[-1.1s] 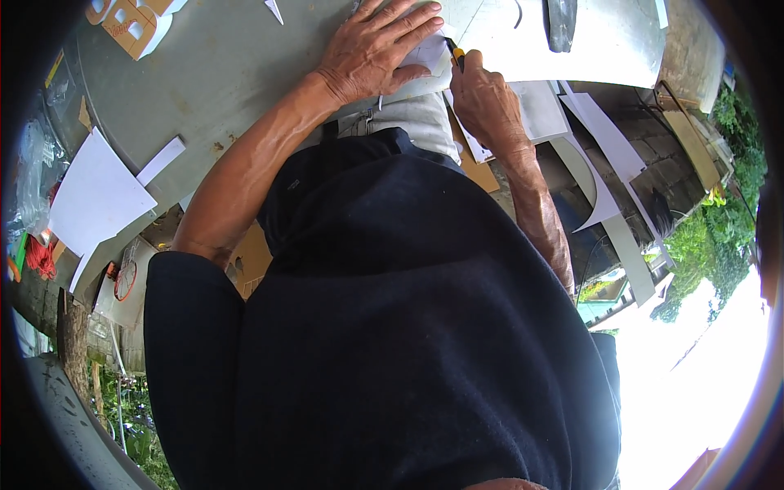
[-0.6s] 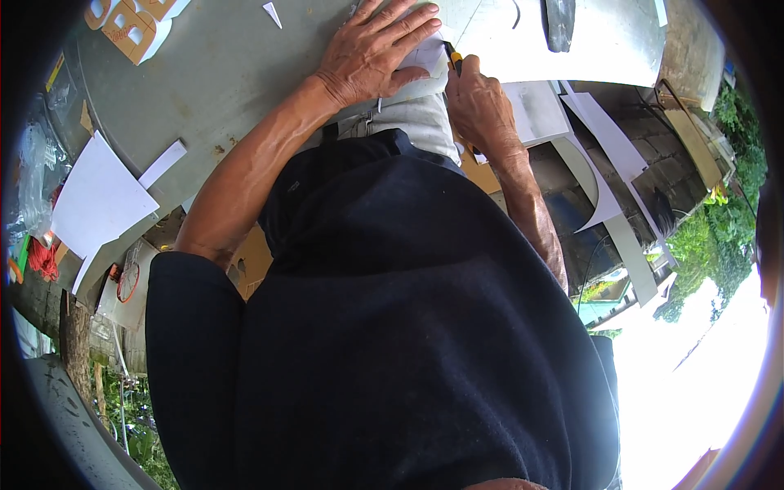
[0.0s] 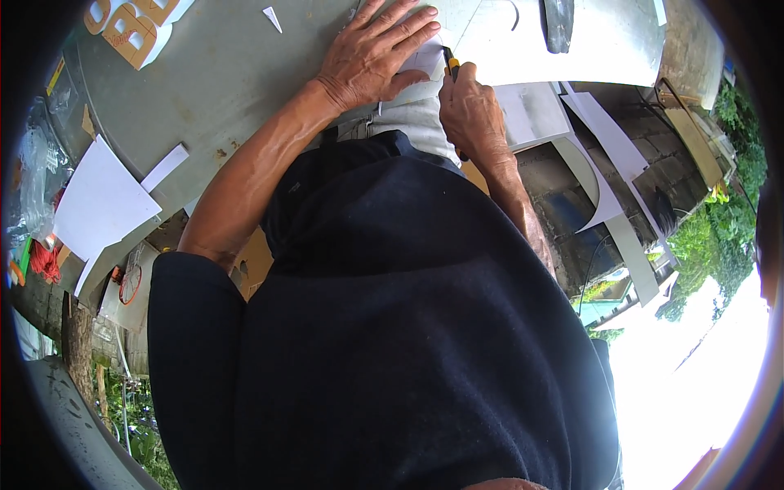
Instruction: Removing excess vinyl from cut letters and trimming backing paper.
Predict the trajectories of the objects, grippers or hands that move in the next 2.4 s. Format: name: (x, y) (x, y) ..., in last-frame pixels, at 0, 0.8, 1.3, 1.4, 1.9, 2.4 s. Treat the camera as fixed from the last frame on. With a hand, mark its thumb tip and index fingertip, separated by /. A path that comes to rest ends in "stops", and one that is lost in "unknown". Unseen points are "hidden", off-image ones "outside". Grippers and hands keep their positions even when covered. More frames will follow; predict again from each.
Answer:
yellow and black utility knife: (452, 64) (470, 76) (454, 54) stops
right hand: (444, 78)/(460, 87) (460, 88)/(475, 95) (445, 68)/(461, 77) stops

